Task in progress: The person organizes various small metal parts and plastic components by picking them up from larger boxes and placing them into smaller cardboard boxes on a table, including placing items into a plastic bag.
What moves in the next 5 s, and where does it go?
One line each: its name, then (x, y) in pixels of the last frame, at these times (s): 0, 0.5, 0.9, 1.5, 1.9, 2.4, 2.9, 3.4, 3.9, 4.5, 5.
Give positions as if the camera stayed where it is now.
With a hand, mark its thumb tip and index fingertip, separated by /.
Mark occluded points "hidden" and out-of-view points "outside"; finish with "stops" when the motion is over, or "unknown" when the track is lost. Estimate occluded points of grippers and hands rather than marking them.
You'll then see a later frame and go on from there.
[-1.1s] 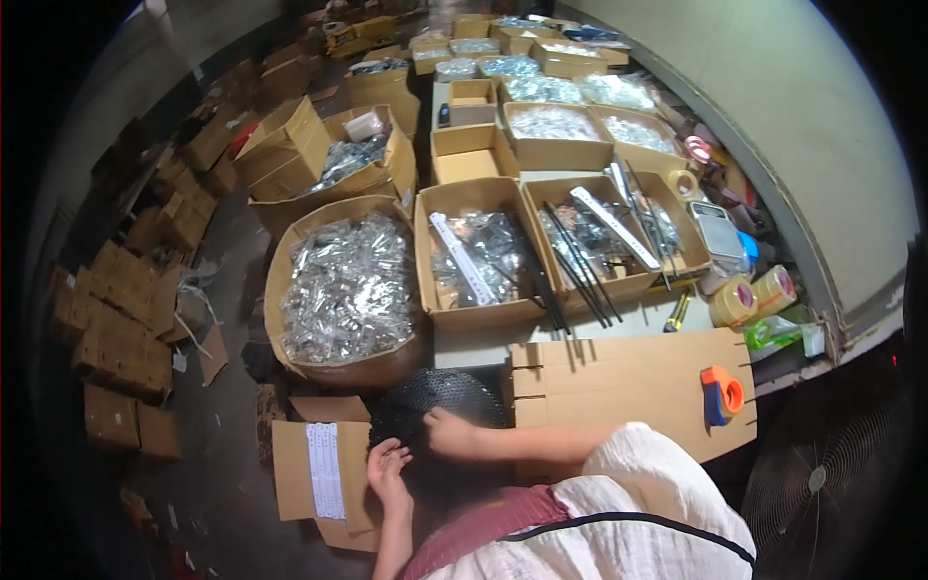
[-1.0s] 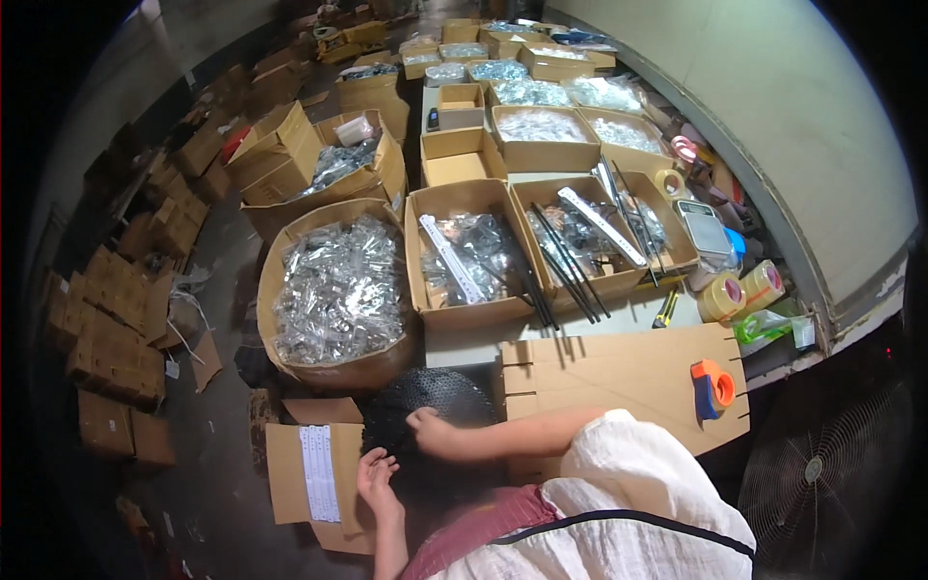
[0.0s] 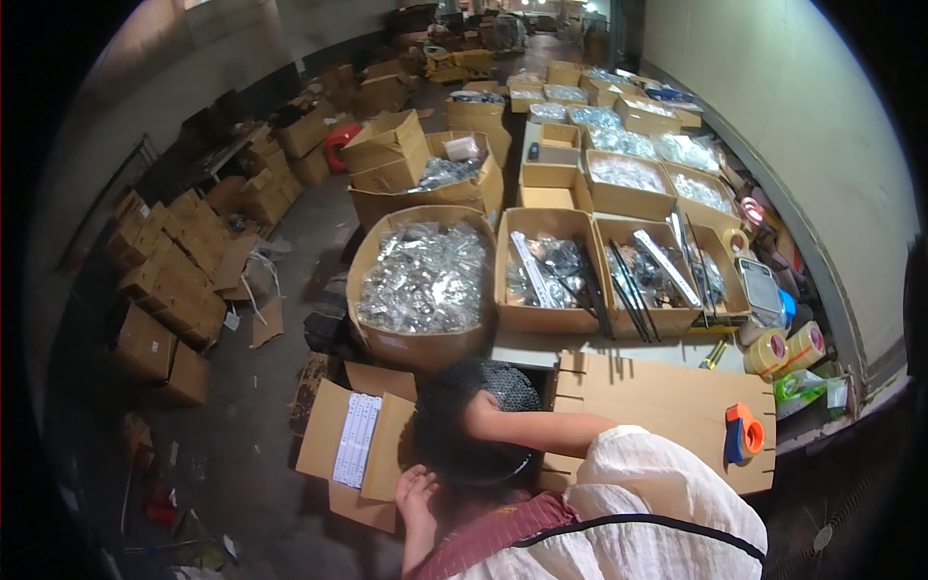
bunch of thin black rods: hidden hidden hidden (428, 492) (397, 493) (406, 505) (470, 468) (487, 436) (519, 343) (565, 233) (574, 248)
long white printed packet: hidden hidden hidden hidden hidden hidden hidden hidden hidden (371, 445) (394, 452)
left hand: (420, 478)/(419, 469) (431, 487)/(433, 482) (446, 474)/(451, 466) (431, 445)/(438, 441) (389, 475)/(393, 470) (400, 485)/(404, 483) (446, 451)/(470, 443) (486, 417)/(492, 417) (536, 396)/(544, 407) (369, 449)/(358, 450) (405, 452)/(408, 467)
right hand: (478, 423)/(481, 421) (482, 429)/(481, 422) (499, 393)/(502, 386) (443, 399)/(454, 394) (498, 424)/(496, 420) (495, 419)/(494, 417) (516, 402)/(509, 379) (588, 491)/(587, 474) (513, 364)/(507, 379) (561, 216)/(556, 220) (592, 215)/(592, 209)

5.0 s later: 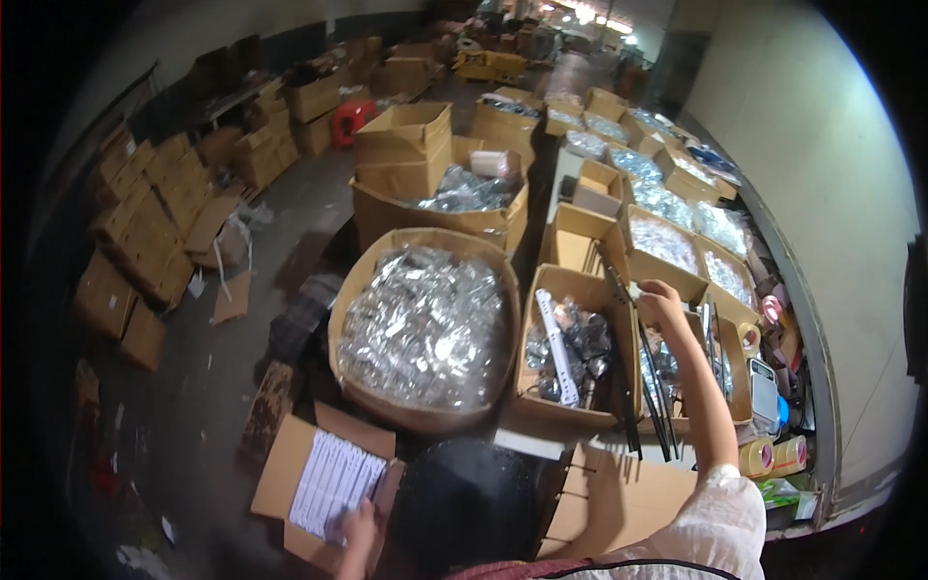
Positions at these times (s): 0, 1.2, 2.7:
long white printed packet: (362, 497) (350, 482) hidden
left hand: (376, 501)/(376, 514) (356, 504)/(345, 499) (394, 549)/(368, 524)
right hand: (647, 299)/(645, 289) (562, 514)/(550, 498) (476, 444)/(466, 444)

